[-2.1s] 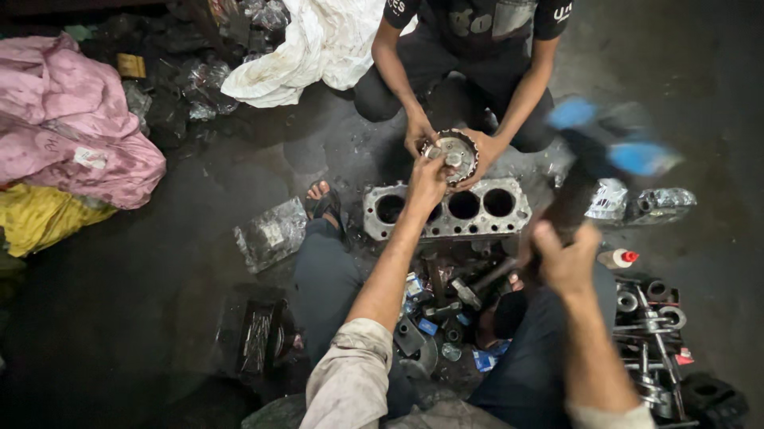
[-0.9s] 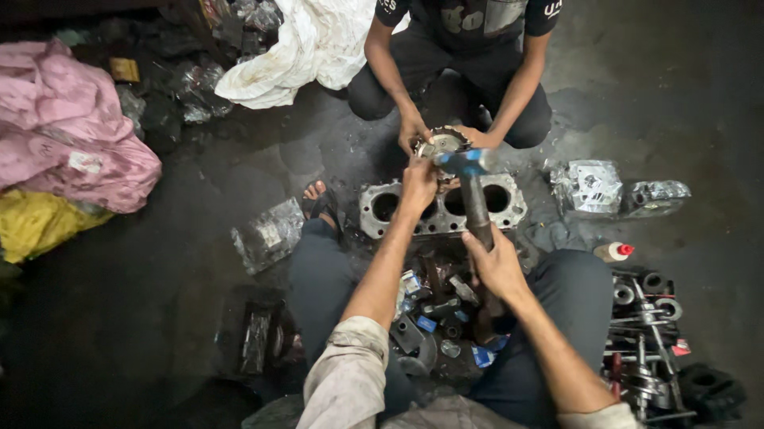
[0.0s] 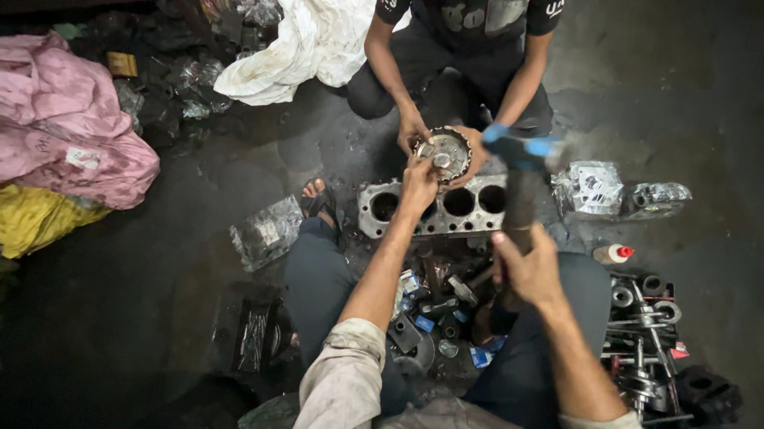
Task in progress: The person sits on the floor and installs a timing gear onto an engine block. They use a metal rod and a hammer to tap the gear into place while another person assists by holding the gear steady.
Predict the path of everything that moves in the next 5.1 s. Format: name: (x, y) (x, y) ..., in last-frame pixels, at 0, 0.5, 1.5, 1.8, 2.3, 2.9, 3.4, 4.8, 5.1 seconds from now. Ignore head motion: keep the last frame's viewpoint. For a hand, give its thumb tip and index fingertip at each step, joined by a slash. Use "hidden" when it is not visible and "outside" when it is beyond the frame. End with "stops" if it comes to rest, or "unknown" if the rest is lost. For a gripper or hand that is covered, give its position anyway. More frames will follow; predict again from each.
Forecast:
blue-headed hammer: (519, 209) (476, 213) (541, 199) (492, 168) (593, 158) (512, 202) (479, 209) (486, 220) (484, 202)
splined metal rod: (439, 162) (439, 161) (437, 160) (442, 162) (437, 162) (441, 162) hidden (363, 129) (374, 124)
left hand: (434, 170)/(438, 152) (435, 168)/(440, 153) (436, 168)/(438, 154) (434, 171)/(437, 154) (434, 168)/(437, 155) (436, 169)/(441, 157) (435, 168)/(442, 156) (360, 127)/(356, 117) (370, 126)/(369, 112)
right hand: (494, 232)/(503, 230) (463, 225)/(471, 231) (514, 225)/(518, 230) (475, 198)/(487, 192) (525, 193)/(522, 194) (496, 225)/(498, 225) (469, 227)/(472, 223) (479, 221)/(499, 210) (518, 144)/(532, 132)

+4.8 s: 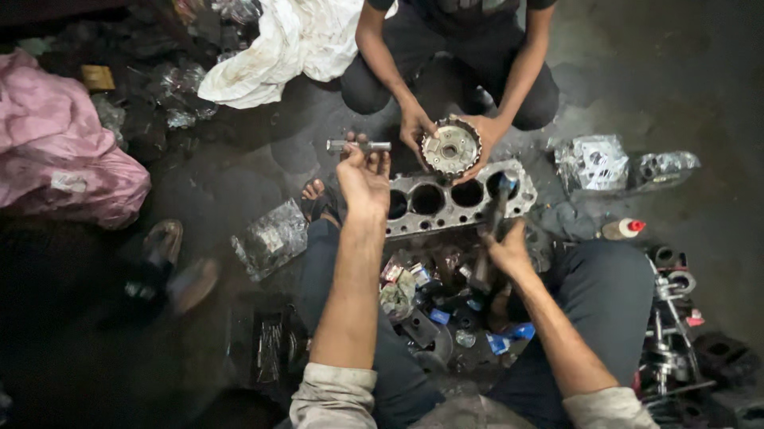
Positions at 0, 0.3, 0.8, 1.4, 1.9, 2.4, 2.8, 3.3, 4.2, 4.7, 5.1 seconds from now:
blue-headed hammer: (494, 229) (489, 213) (489, 213) (489, 213) (489, 213) (489, 213) (489, 213) (489, 213) (489, 213) (489, 213) (470, 227)
splined metal rod: (359, 147) (370, 141) (369, 137) (374, 139) (373, 140) (375, 139) (377, 139) (382, 132) (399, 139) (419, 132) (415, 129)
left hand: (355, 145)/(351, 135) (365, 144)/(363, 130) (360, 136)/(363, 127) (367, 138)/(370, 128) (364, 136)/(368, 127) (371, 136)/(371, 127) (370, 135)/(373, 127) (378, 131)/(378, 119) (397, 138)/(396, 125) (424, 146)/(423, 131) (423, 141)/(419, 126)
right hand: (487, 229)/(506, 216) (521, 148)/(534, 134) (520, 137)/(531, 123) (517, 136)/(525, 124) (517, 136)/(524, 122) (511, 138)/(514, 131) (506, 142)/(505, 140) (497, 150)/(497, 145) (470, 184)/(473, 171) (472, 205)/(472, 187) (469, 200)/(479, 184)

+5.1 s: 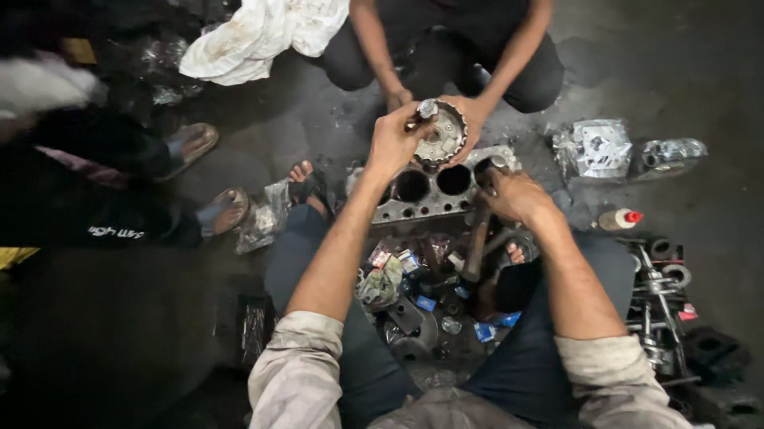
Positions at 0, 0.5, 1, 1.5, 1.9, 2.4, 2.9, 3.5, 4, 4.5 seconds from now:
blue-headed hammer: (480, 224) (479, 218) (509, 193) (464, 163) (497, 193) (639, 147) (505, 195) (477, 197) (647, 126) (641, 145)
splined metal rod: (424, 114) (428, 132) (434, 138) (434, 139) (434, 139) (440, 145) stops
left hand: (432, 128)/(428, 110) (421, 140)/(432, 128) (427, 146)/(434, 134) (430, 151)/(438, 135) (431, 146)/(434, 130) (430, 150)/(437, 140) (433, 150)/(439, 134) (439, 153)/(443, 137) stops
right hand: (480, 193)/(492, 176) (473, 189)/(508, 182) (486, 185)/(518, 153) (460, 164)/(475, 145) (483, 164)/(489, 162) (561, 173)/(551, 127) (491, 176)/(495, 174) (451, 183)/(460, 181) (534, 119)/(545, 97) (569, 176)/(561, 157)

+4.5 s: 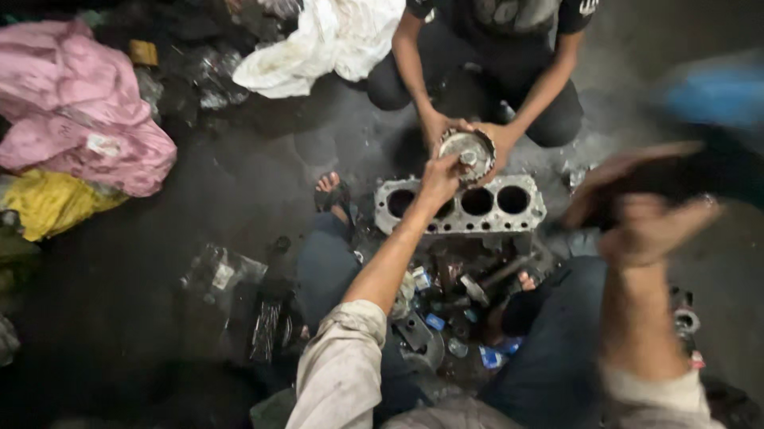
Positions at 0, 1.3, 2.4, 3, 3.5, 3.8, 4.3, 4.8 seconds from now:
blue-headed hammer: (674, 173) (598, 181) (502, 203) (524, 177) (674, 165) (532, 194) (637, 143) (660, 160)
right hand: (607, 195)/(598, 178) (570, 186)/(571, 189) (492, 196)/(496, 188) (504, 189)/(526, 189) (599, 191)/(588, 161) (519, 192)/(524, 185) (574, 160)/(585, 146) (597, 192)/(588, 171)

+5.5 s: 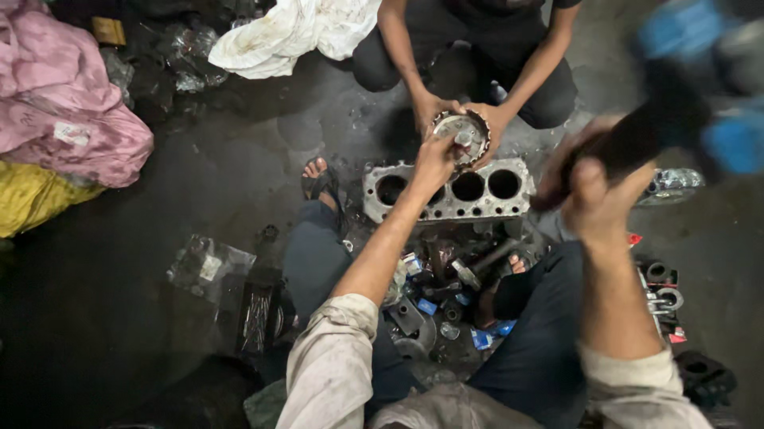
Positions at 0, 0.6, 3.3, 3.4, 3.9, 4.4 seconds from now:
blue-headed hammer: (633, 141) (551, 187) (524, 229) stops
splined metal rod: (461, 141) (462, 147) (394, 117) (393, 117) (430, 116) (413, 109)
left hand: (454, 149)/(462, 133) (455, 151)/(460, 136) (397, 116)/(398, 122) (400, 113)/(401, 119) (433, 91)/(433, 98) (420, 86)/(421, 98)
right hand: (570, 163)/(565, 152) (536, 200)/(530, 195) outside outside (739, 362)/(754, 372) unknown

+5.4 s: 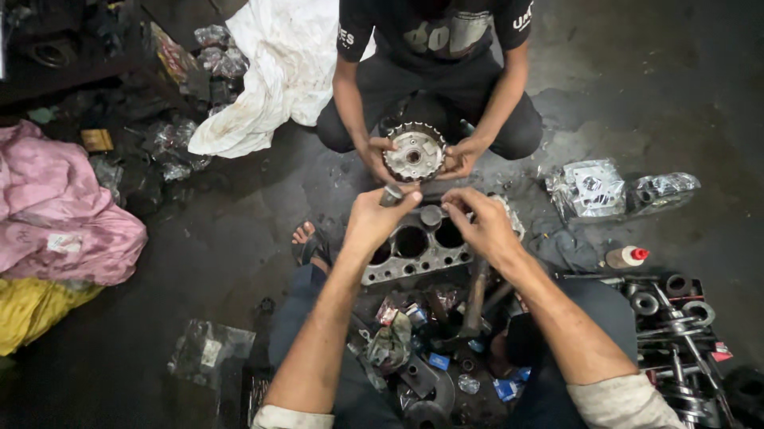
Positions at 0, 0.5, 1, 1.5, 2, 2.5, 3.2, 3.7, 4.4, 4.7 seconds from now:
splined metal rod: (390, 197) (408, 210) (353, 183) (357, 183) (367, 183) (366, 183) (362, 187) (365, 185) (362, 184) (393, 179)
left hand: (417, 197)/(413, 191) (433, 211)/(424, 202) (376, 174)/(381, 173) (375, 173)/(382, 173) (383, 172)/(389, 172) (383, 172)/(390, 171) (378, 176)/(385, 171) (383, 175)/(389, 171) (381, 174)/(386, 170) (411, 179)/(412, 172)
right hand: (447, 209)/(448, 198) (439, 215)/(435, 203) (465, 191)/(466, 182) (456, 191)/(462, 187) (480, 161)/(488, 160) (500, 137)/(506, 131) (483, 143)/(487, 138) (483, 147)/(488, 145) (494, 148)/(487, 137) (510, 137)/(501, 124)

